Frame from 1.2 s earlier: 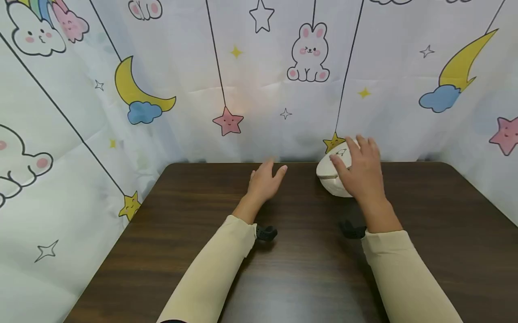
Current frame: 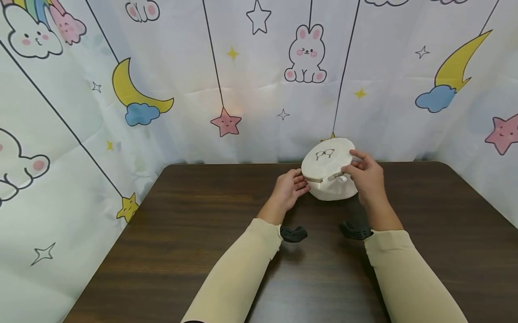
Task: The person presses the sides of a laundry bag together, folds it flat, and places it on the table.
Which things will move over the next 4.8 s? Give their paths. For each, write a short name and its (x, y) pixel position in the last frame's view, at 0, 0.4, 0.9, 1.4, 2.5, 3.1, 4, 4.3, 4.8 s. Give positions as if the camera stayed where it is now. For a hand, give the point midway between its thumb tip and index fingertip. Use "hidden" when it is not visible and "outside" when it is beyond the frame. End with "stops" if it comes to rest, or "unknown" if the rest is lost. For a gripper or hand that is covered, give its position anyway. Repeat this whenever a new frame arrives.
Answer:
white mesh laundry bag: (331, 170) (306, 172) (284, 178) (283, 180) (284, 188) (284, 193) stops
left hand: (305, 170) (281, 161) (265, 163) (266, 166) (267, 168) (269, 185) (282, 194) (283, 195) (286, 199)
right hand: (349, 158) (338, 156) (313, 160) (311, 165) (309, 168) (304, 187) (292, 194) (291, 196) (291, 200)

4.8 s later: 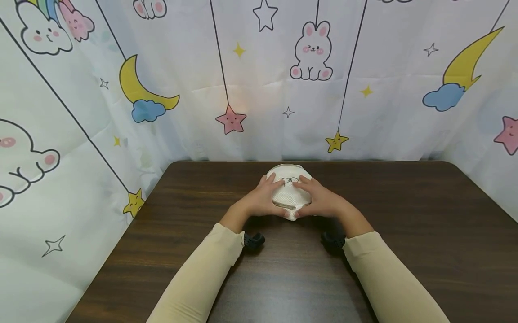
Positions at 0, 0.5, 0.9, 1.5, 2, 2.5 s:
left hand: (290, 196) (293, 192) (293, 188) (293, 176) (292, 181) (293, 174)
right hand: (295, 198) (297, 196) (296, 191) (292, 176) (292, 178) (302, 175)

